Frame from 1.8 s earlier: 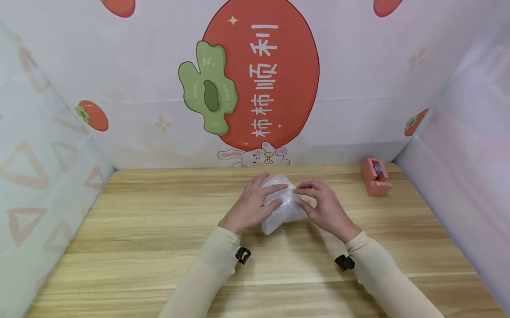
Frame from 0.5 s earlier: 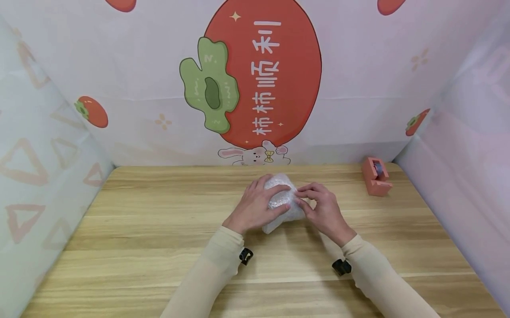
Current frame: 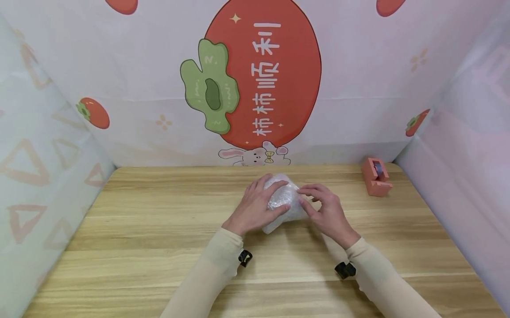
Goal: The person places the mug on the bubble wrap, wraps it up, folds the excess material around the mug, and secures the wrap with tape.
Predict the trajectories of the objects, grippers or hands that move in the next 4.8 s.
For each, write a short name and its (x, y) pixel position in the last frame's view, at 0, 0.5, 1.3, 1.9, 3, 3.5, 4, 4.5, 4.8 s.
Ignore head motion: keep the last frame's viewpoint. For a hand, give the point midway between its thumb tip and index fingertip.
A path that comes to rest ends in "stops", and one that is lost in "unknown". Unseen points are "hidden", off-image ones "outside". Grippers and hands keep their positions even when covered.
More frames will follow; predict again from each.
right hand: (294, 197) (296, 193) (310, 190) (380, 185) (385, 183) (381, 181) (383, 188) (386, 187) (383, 191)

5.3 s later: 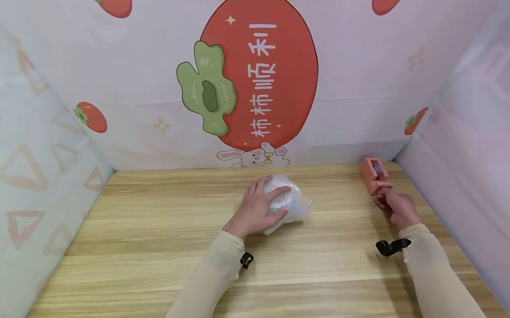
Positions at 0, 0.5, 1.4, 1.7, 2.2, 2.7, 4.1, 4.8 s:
strip of clear tape: (380, 193) (356, 201) (306, 196) (298, 194) (294, 192) stops
right hand: (377, 192) (356, 200) (307, 198) (298, 196) (295, 195) (293, 196) (293, 202) (292, 203)

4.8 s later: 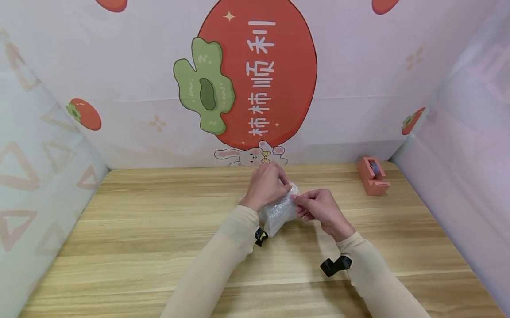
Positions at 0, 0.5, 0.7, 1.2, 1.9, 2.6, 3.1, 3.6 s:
mug wrapped in bubble wrap: (280, 207) (279, 206) (279, 206) (279, 203) (276, 202) (276, 201) (270, 190) (267, 181)
left hand: (285, 187) (283, 182) (284, 181) (268, 181) (266, 198) (264, 198) (256, 186) (253, 176)
right hand: (290, 203) (292, 205) (293, 205) (293, 194) (282, 203) (285, 203) (278, 193) (274, 185)

